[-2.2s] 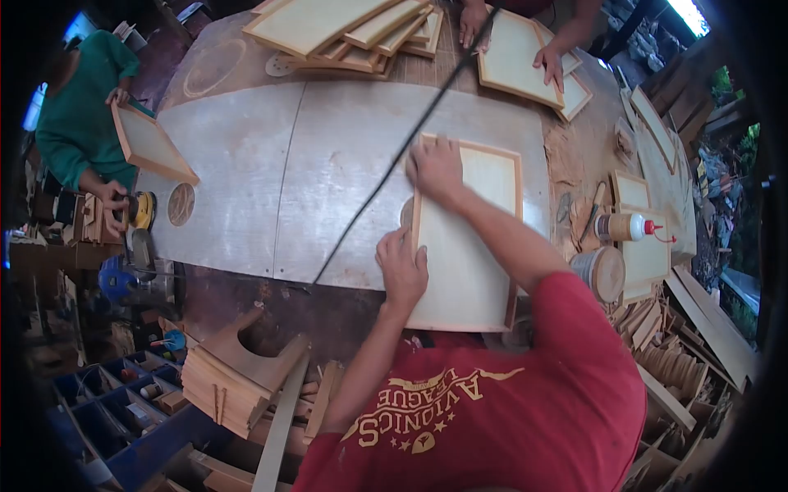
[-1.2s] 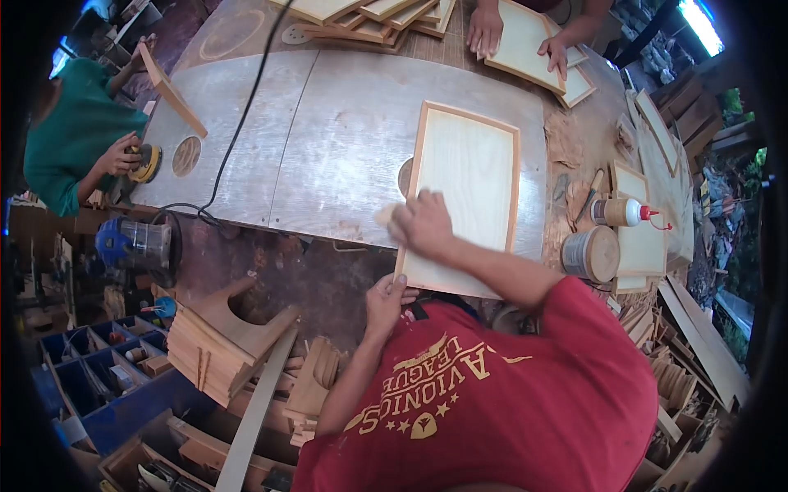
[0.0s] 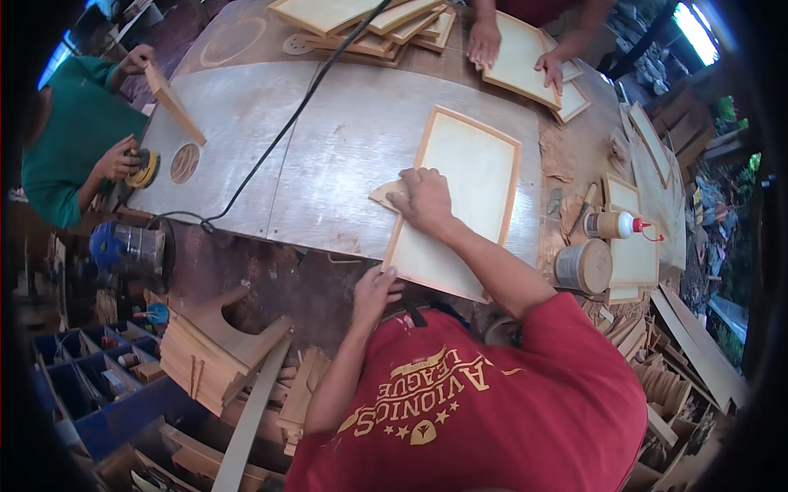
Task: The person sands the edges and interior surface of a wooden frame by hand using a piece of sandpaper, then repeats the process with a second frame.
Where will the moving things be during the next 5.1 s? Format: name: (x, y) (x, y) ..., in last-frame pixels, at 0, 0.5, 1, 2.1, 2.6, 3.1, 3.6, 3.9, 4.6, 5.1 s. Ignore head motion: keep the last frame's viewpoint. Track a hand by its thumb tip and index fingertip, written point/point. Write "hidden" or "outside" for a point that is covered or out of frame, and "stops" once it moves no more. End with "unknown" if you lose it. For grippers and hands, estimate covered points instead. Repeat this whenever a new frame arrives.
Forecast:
piece of sandpaper: (388, 196) (398, 222) (396, 232) (394, 236) (404, 228) (398, 244) (413, 211) (423, 167) (398, 238) (403, 271)
right hand: (392, 195)/(403, 178) (416, 234)/(395, 214) (421, 231)/(393, 218) (418, 243)/(388, 236) (423, 242)/(398, 232) (423, 252)/(394, 238) (433, 224)/(412, 202) (442, 181)/(424, 155) (409, 255)/(392, 233) (410, 292)/(399, 266)

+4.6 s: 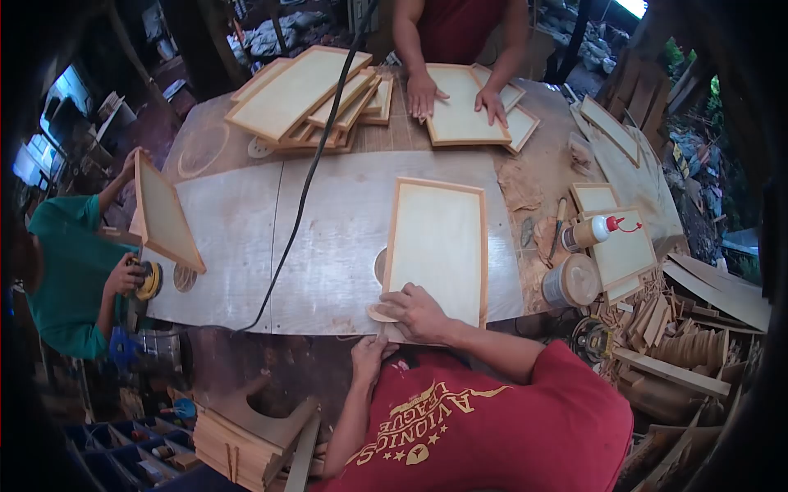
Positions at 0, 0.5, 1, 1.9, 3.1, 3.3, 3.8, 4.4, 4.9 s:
wooden frame with pale panel: (437, 258) (436, 260) (440, 262) (439, 267) (440, 269) (436, 269) (438, 266) (625, 223) (693, 237)
piece of sandpaper: (383, 312) (394, 340) (453, 356) (471, 353) (417, 353) (479, 354) (477, 336) (629, 331) (660, 329)
left hand: (383, 334)/(388, 337) (381, 334)/(384, 338) (389, 337)/(362, 334) (396, 255)/(388, 237) (393, 258)/(388, 240) (393, 258)/(388, 239) (393, 297)/(379, 277) (596, 279)/(572, 256) (676, 369)/(692, 324)
right hand: (397, 325)/(376, 310) (405, 356)/(389, 337) (456, 389)/(449, 366) (475, 366)/(471, 347) (422, 370)/(423, 344) (480, 371)/(485, 346) (481, 334)/(472, 327) (634, 337)/(627, 322) (665, 328)/(657, 310)

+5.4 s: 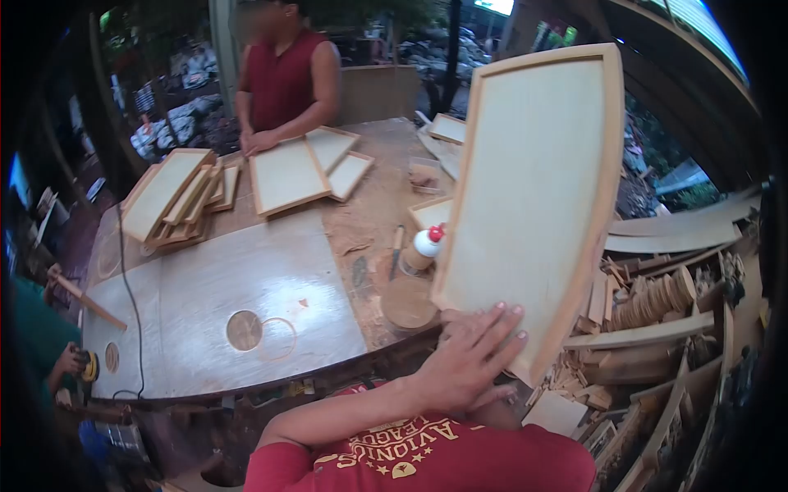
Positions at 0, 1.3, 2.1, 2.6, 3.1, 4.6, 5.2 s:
wooden frame with pale panel: (532, 203) (304, 265) (276, 320) (285, 316) (286, 311) (290, 317) (284, 319)
piece of sandpaper: hidden hidden (298, 319) (291, 308) (283, 263) (284, 271) (264, 317)
left hand: (510, 392)/(523, 338) (284, 295)/(292, 282) (264, 329)/(260, 325) (273, 340)/(252, 324) (272, 336)/(255, 320) (267, 339)/(256, 322) (265, 338)/(252, 327)
right hand: (525, 323)/(507, 316) (367, 352)/(349, 362) (318, 328)/(304, 314) (300, 319)/(299, 301) (287, 279)/(293, 262) (293, 275)/(293, 260) (265, 314)/(266, 301)

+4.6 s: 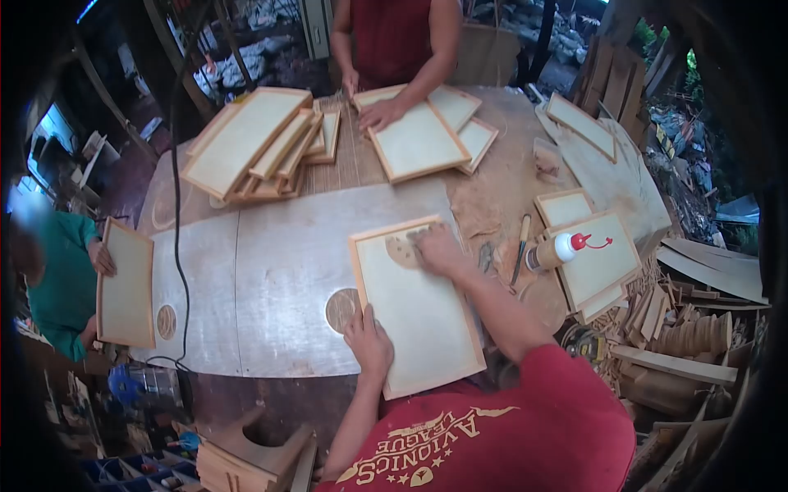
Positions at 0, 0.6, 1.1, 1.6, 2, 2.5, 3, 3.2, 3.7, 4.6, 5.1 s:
piece of sandpaper: (405, 248) (387, 307) (399, 343) (376, 270) (368, 255) (371, 273) (374, 264) (363, 251) (366, 263) (363, 260) (360, 245)
left hand: (378, 326)/(368, 306) (386, 331)/(369, 316) (388, 342)/(389, 333) (376, 316)/(363, 299) stops
right hand: (417, 256)/(416, 237) (391, 306)/(390, 288) (416, 347)/(395, 334) (386, 275)/(373, 267) (380, 262)/(362, 253) (382, 284)/(369, 274) (385, 272)/(372, 260) (375, 260)/(362, 247) (378, 273)/(364, 256) (374, 268)/(361, 256) (369, 250)/(357, 241)

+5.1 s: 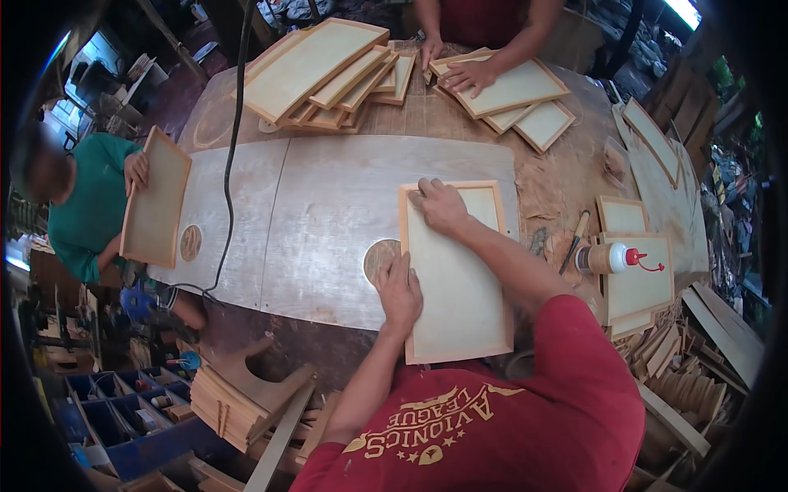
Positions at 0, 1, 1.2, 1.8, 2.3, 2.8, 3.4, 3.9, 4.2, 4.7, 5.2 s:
piece of sandpaper: (416, 198) (429, 299) (433, 319) (419, 309) (416, 286) (417, 198) (415, 199) (432, 215) (434, 205) (416, 196) (427, 201)
right hand: (425, 205)/(414, 193) (440, 315)/(428, 299) (434, 323)/(436, 295) (421, 307)/(422, 291) (420, 294)/(422, 281) (413, 201)/(411, 193) (413, 205)/(409, 189) (431, 206)/(431, 200) (433, 201)/(438, 193) (414, 203)/(409, 194) (428, 203)/(429, 198)

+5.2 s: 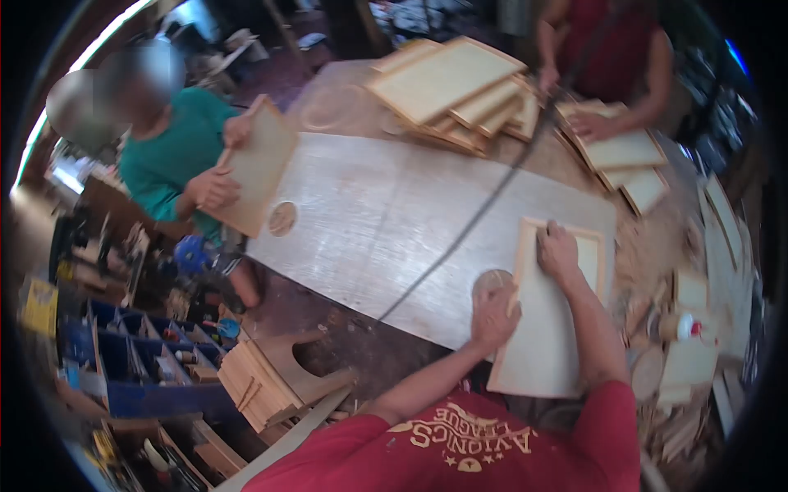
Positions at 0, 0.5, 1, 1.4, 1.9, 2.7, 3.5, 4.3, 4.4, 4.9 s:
piece of sandpaper: (542, 240) (581, 265) (583, 268) (585, 271) (587, 274) (585, 313) (591, 356) (599, 327) (596, 346) (599, 240)
right hand: (543, 243)/(544, 237) (558, 249)/(559, 247) (557, 247)/(559, 245) (583, 251)/(588, 244) (579, 287)/(590, 272) (578, 324)/(587, 306) (594, 362)/(606, 347) (598, 333)/(604, 325) (595, 347)/(601, 341) (596, 251)/(608, 243)

